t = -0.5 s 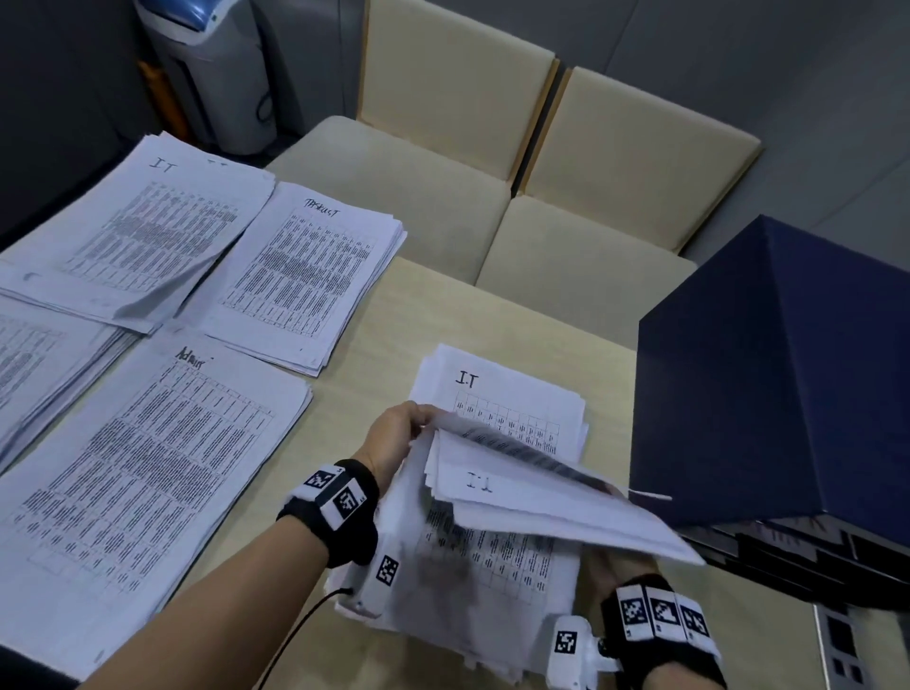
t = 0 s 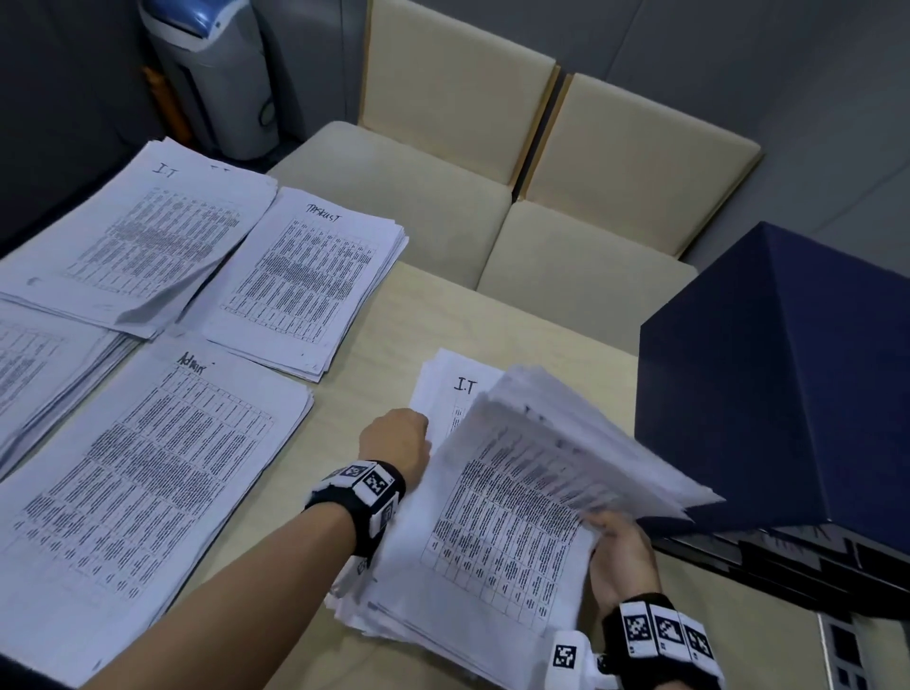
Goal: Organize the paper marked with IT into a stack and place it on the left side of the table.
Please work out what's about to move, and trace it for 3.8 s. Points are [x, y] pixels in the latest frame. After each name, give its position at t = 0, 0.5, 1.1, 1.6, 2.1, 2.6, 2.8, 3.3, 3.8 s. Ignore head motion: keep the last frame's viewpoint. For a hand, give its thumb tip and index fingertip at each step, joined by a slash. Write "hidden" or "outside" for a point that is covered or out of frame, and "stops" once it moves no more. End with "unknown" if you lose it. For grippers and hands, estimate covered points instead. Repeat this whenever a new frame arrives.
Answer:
stack of papers marked IT: [509, 519] [501, 514] [505, 501] [512, 514] [504, 495] [519, 494] [514, 493] [503, 499] [501, 486]
left hand: [425, 433]/[415, 439] [417, 424]/[406, 424] [428, 426]/[449, 430] [436, 425]/[420, 440] [457, 428]/[447, 415] [442, 401]/[456, 414] [436, 391]/[445, 411] [464, 418]/[465, 424] [417, 388]/[434, 381]
right hand: [582, 518]/[575, 506] [580, 520]/[578, 510] [577, 493]/[572, 486] [608, 499]/[600, 494] [575, 483]/[573, 470] [572, 502]/[572, 473] [570, 497]/[567, 474] [565, 492]/[561, 468] [602, 463]/[577, 482]

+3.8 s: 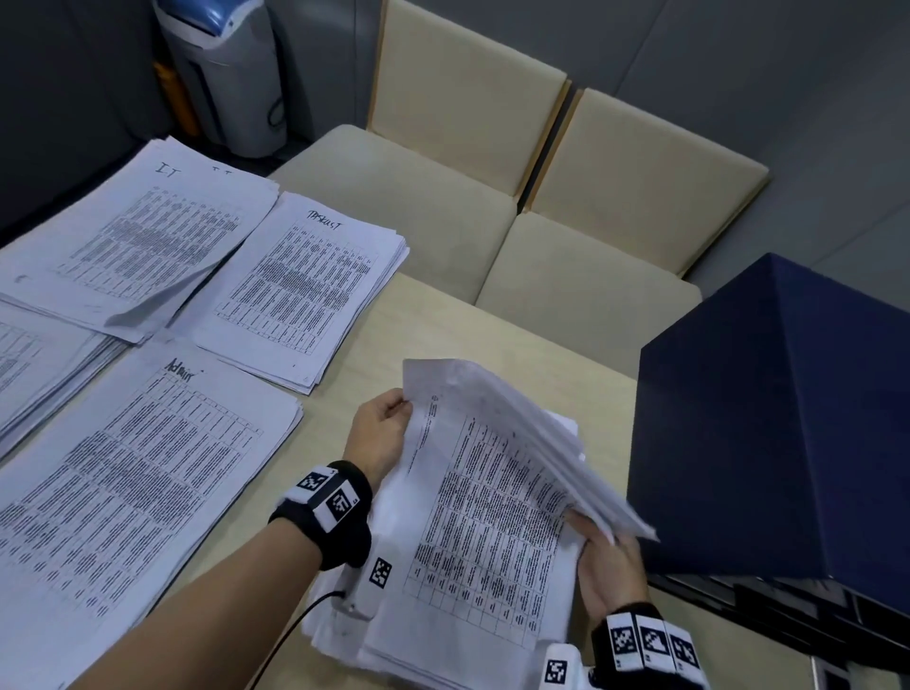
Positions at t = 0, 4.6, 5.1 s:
stack of papers marked IT: [491, 512] [483, 564] [483, 558]
left hand: [409, 406]/[427, 400] [399, 447]/[387, 454] [411, 450]/[397, 450]

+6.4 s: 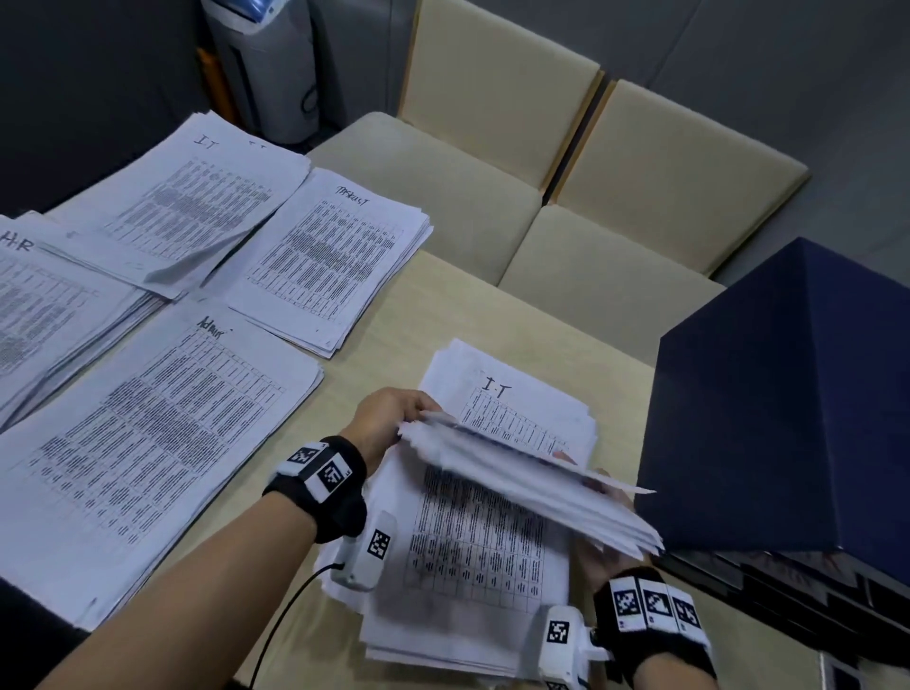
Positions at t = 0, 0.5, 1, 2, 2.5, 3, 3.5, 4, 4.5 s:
stack of papers marked IT: [486, 519] [492, 536] [490, 527] [500, 511] [496, 522] [499, 525] [500, 519] [503, 507] [491, 503]
left hand: [412, 423]/[439, 425] [431, 434]/[423, 432] [447, 421]/[428, 399] [449, 386]/[454, 405] [464, 414]/[441, 397] [457, 381]/[457, 410] [450, 423]/[440, 432] [421, 397]/[441, 390] [408, 384]/[401, 384]
right hand: [579, 474]/[572, 476] [584, 547]/[574, 519] [582, 507]/[617, 485] unknown

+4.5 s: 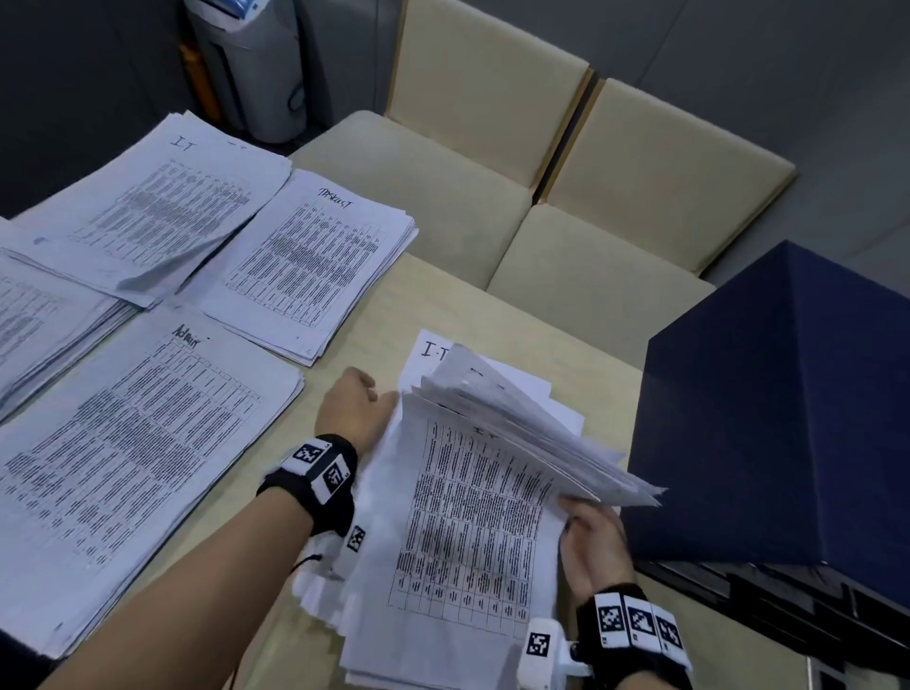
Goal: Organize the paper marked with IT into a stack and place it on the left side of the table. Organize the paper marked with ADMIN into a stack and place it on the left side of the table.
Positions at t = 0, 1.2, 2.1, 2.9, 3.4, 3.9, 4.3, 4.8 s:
stack of papers marked IT: [476, 512] [480, 532] [596, 335] [516, 368] [304, 259] [177, 200] [167, 188] [154, 189]
stack of papers marked ADMIN: hidden [483, 424] [483, 424] [483, 424] [483, 424] [483, 424] [483, 424] [456, 508]
left hand: [390, 393]/[383, 393] [434, 440]/[429, 446] [505, 321]/[473, 261] [411, 362]/[404, 327] [146, 283]/[159, 268] [77, 208]/[72, 194] [94, 201]/[70, 169] [383, 428]/[379, 426]
right hand: [562, 512]/[564, 496] [579, 495]/[572, 530] [722, 376]/[702, 371] [545, 396]/[553, 435] [348, 289]/[349, 295] [364, 437]/[366, 436] [369, 410]/[370, 411] [509, 492]/[549, 515]

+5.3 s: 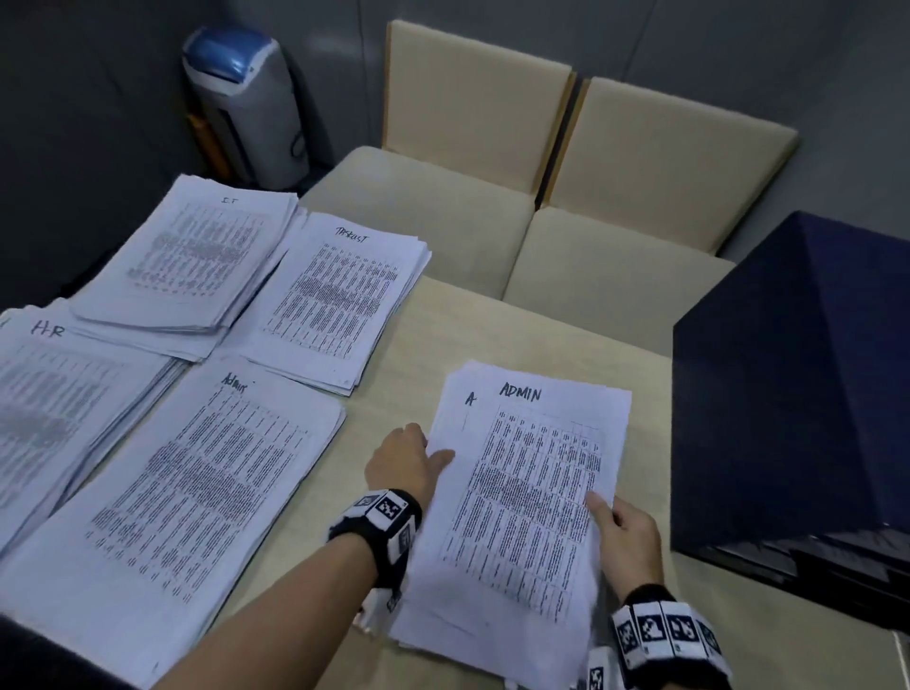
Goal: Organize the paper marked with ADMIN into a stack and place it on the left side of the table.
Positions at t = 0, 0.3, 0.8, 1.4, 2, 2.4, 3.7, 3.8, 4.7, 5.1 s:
stack of papers marked ADMIN: [523, 515] [542, 537] [515, 546] [519, 553] [519, 551] [522, 544] [499, 532] [500, 531] [508, 547] [524, 502]
left hand: [451, 447]/[422, 449] [430, 442]/[419, 455] [436, 454]/[424, 463] [417, 446]/[411, 453] [436, 460]/[410, 465] [445, 437]/[417, 456] [417, 457]/[445, 452] [410, 446]/[418, 438] [428, 451]/[412, 455] [448, 465]/[473, 442]
right hand: [590, 495]/[591, 524] [624, 532]/[620, 529] [589, 535]/[596, 526] [601, 546]/[600, 530] [598, 530]/[604, 510] [602, 528]/[602, 518] [576, 513]/[572, 492] [576, 515]/[571, 497] [584, 527]/[588, 499] [599, 483]/[594, 463]

